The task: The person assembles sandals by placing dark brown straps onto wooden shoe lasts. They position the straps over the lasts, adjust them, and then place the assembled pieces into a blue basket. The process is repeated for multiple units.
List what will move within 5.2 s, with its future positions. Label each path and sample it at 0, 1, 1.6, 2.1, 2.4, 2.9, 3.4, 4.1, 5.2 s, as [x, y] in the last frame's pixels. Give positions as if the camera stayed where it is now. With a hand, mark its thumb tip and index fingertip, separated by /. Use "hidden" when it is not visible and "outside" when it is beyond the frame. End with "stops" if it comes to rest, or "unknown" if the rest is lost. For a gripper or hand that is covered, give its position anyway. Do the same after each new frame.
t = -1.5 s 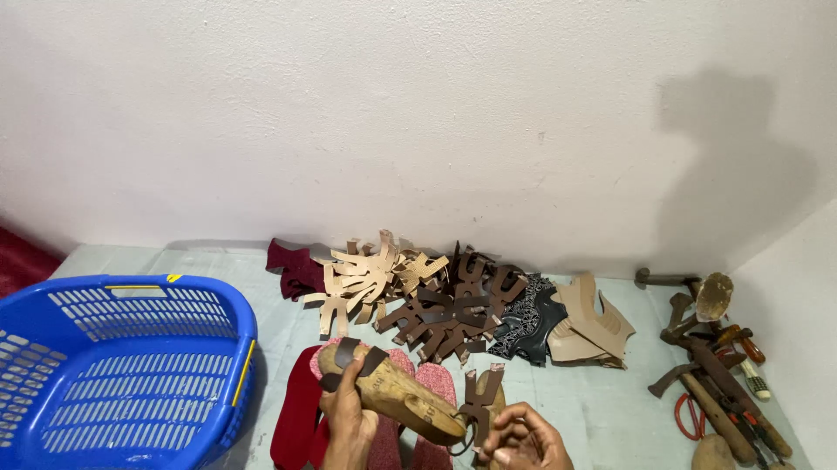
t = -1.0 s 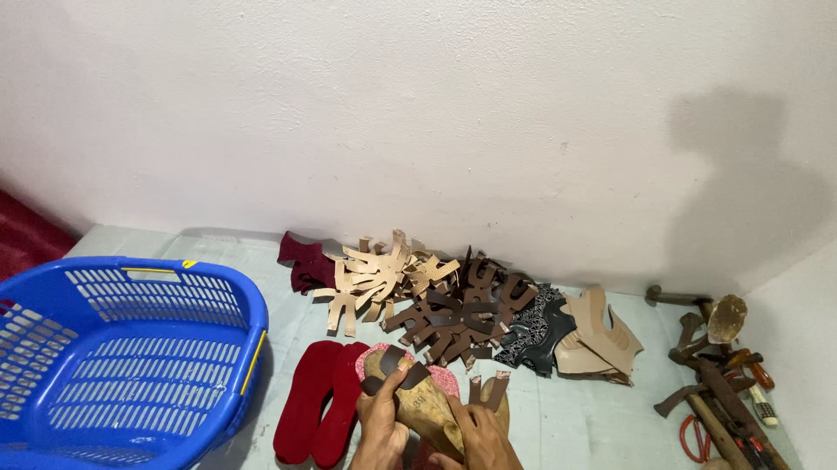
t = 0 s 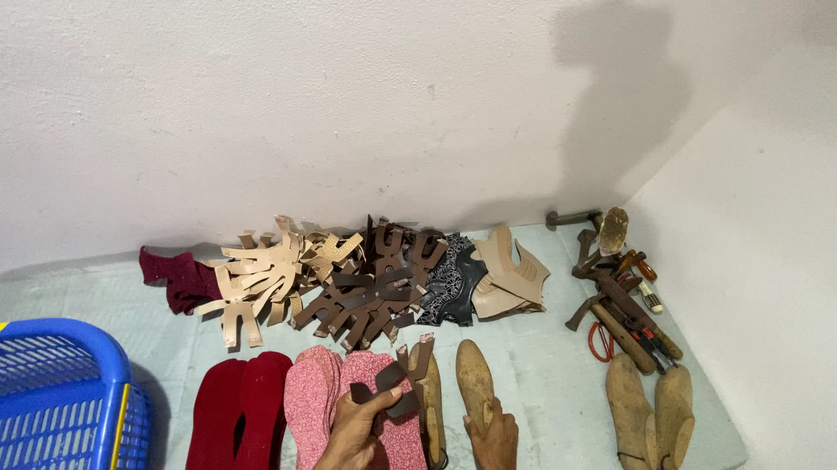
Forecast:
wooden shoe last: [476, 390] [473, 369] stops
pink sandal with dark brown strap: [387, 409] [402, 407] [418, 401] [421, 395] [423, 391] [418, 387] [370, 426] outside outside
left hand: [393, 393]/[389, 386] [414, 399]/[414, 385] [420, 428]/[415, 384] [421, 433]/[361, 344] [410, 427]/[385, 361] [387, 426]/[373, 363] outside/[316, 416] outside outside
right hand: [465, 420]/[495, 401] [423, 428]/[426, 373] [431, 409]/[436, 370] [440, 408]/[443, 364] [439, 403]/[446, 359] [436, 400]/[441, 357] [381, 440]/[386, 387] outside outside

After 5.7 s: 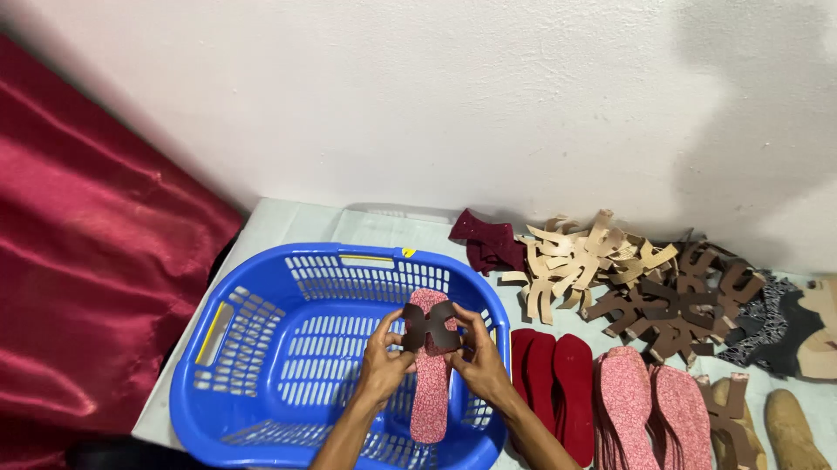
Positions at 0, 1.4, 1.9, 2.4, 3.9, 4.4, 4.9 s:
pink patterned insole: [628, 409] [628, 409] [628, 409] [628, 409] [628, 409] [633, 409] [669, 433]
left hand: [414, 357]/[403, 311] [415, 346]/[400, 323] [423, 425]/[428, 403] outside [639, 426]/[614, 410] [616, 410]/[606, 400] [654, 422]/[638, 407]
right hand: [446, 356]/[453, 306] [452, 358]/[460, 311] [485, 453]/[497, 400] outside [689, 452]/[682, 421] [660, 435]/[655, 412] [772, 463]/[787, 438]

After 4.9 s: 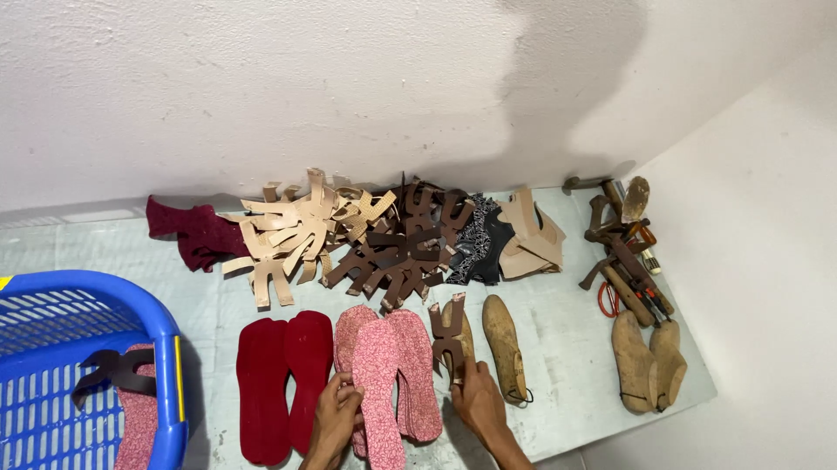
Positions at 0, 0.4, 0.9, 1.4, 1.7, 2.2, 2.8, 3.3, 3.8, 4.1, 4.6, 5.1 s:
pink patterned insole: [378, 392] [402, 392] [422, 400] [428, 388] [426, 390] [439, 400] [449, 385] [447, 394] [441, 380] [438, 378] [445, 380] [506, 386]
wooden shoe last: [459, 350] [459, 350] [459, 350] [464, 361] [465, 363] [486, 360] [466, 373] [460, 379] [463, 383] [461, 383] [467, 389] [468, 399]
dark brown H-shaped strap: [447, 343] [453, 350] [479, 324] [490, 340] stops
left hand: [359, 389]/[352, 376] [388, 406]/[381, 395] [407, 400]/[400, 388] [415, 392]/[408, 384] [415, 399]/[408, 392] [429, 399]/[420, 389] [460, 394]/[444, 372] [455, 411]/[429, 363] [529, 468]/[429, 365] outside/[435, 362] outside/[475, 372] [522, 459]/[435, 360]
right hand: [452, 387]/[462, 359] [464, 376]/[470, 366] [497, 324]/[515, 290] [464, 385]/[489, 351] [469, 382]/[491, 356] [501, 390]/[512, 365] [488, 424]/[495, 379] [476, 432]/[484, 383] [476, 437]/[488, 383] [482, 443]/[488, 382] [487, 445]/[494, 386] [522, 447]/[511, 386]

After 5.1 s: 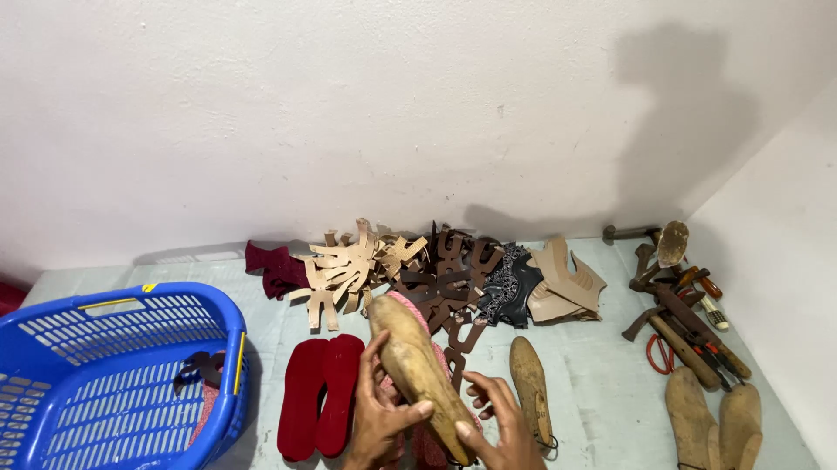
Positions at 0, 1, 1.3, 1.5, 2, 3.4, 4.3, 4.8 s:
pink patterned insole: [435, 355] [394, 338] [427, 362] [434, 366] [428, 368] [418, 373] [419, 342] [433, 360]
wooden shoe last: [421, 377] [393, 366] [406, 381] [414, 386] [406, 389] [398, 382] [400, 354] [410, 372]
dark brown H-shaped strap: [458, 351] [458, 351] [458, 351] [458, 351] [458, 351] [458, 351] [455, 305] [441, 293]
left hand: [427, 404]/[384, 332] [364, 375]/[340, 331] [377, 394]/[361, 332] [393, 413]/[369, 336] [411, 440]/[375, 346] [396, 411]/[377, 361] [403, 382]/[380, 337] [407, 418]/[387, 345]
right hand: [459, 419]/[468, 376] [465, 421]/[461, 406] [473, 404]/[471, 394] [473, 405]/[471, 395] [494, 393]/[489, 387] [468, 383]/[471, 377] [470, 337]/[475, 330] [480, 335]/[478, 308]

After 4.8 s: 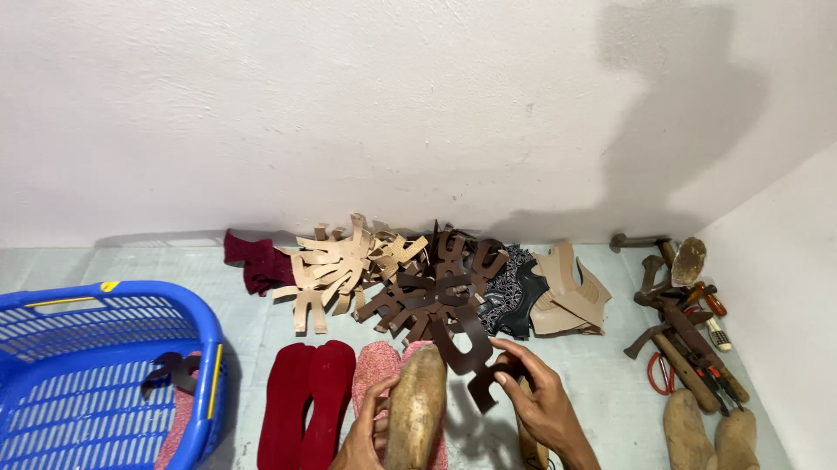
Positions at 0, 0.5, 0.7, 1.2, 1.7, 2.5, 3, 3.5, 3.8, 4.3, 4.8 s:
pink patterned insole: [441, 398] [441, 360] [442, 364] [443, 371] [452, 366] [458, 369] [463, 391] [472, 410] [473, 413] [470, 409] [464, 379]
wooden shoe last: [416, 411] [424, 423] [425, 427] [431, 437] [438, 435] [442, 421] [447, 432] [455, 445] [456, 448] [453, 446] [446, 436]
dark brown H-shaped strap: [477, 359] [433, 418] [434, 418] [433, 423] [438, 424] [446, 432] [438, 452] [438, 454] [439, 459] [439, 457] [443, 435]
left hand: [413, 469]/[389, 376] [401, 445]/[382, 407] [397, 442]/[376, 382] outside/[402, 383] outside/[411, 382] [422, 454]/[406, 388] [420, 458]/[411, 397] [418, 459]/[418, 408] [418, 467]/[420, 411] [421, 466]/[420, 408] outside/[413, 388]
right hand: [497, 375]/[494, 343] [452, 411]/[441, 384] [446, 414]/[447, 388] [446, 425]/[461, 377] [448, 425]/[471, 377] [501, 406]/[514, 398] [508, 421]/[512, 412] [505, 436]/[501, 426] [500, 437]/[493, 435] [491, 439]/[486, 431] [491, 441]/[481, 405]

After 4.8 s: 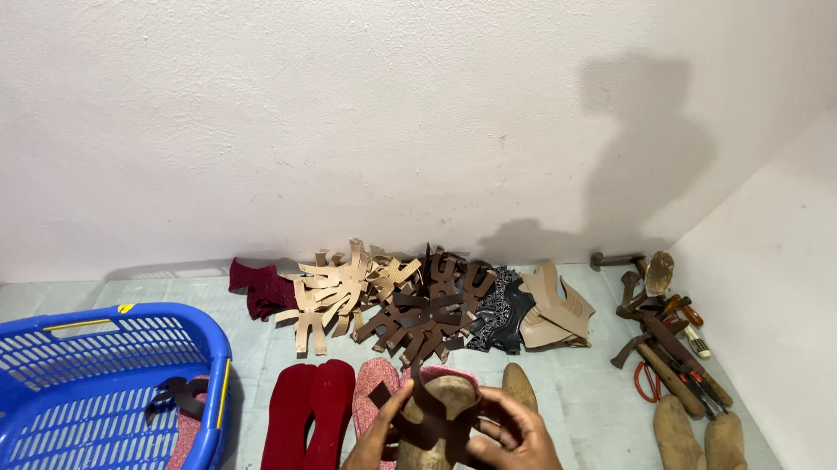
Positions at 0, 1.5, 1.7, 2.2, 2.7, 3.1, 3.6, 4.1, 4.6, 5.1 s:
pink patterned insole: [452, 373] [464, 362] [457, 356] [446, 360] [442, 360] [446, 354] [445, 343] [458, 355] [467, 362] [459, 371]
wooden shoe last: [438, 426] [450, 420] [446, 415] [433, 414] [429, 413] [438, 414] [437, 408] [448, 413] [461, 415] [459, 422]
dark brown H-shaped strap: [435, 426] [448, 406] [446, 403] [433, 409] [433, 405] [441, 403] [439, 390] [448, 398] [460, 408] [449, 414]
left hand: [424, 467]/[407, 385] [445, 461]/[419, 369] [433, 455]/[414, 368] [404, 449]/[399, 370] [390, 441]/[397, 371] [414, 451]/[395, 370] [439, 455]/[401, 361] [450, 450]/[416, 363] [442, 446]/[425, 369] [409, 389]/[409, 368]
right hand: [477, 424]/[469, 397] [458, 414]/[478, 372] [472, 414]/[474, 379] [487, 418]/[489, 416] [471, 410]/[463, 403] [472, 409]/[472, 376] [462, 403]/[481, 357] [436, 437]/[465, 365] [451, 431]/[477, 373] [450, 445]/[469, 379]

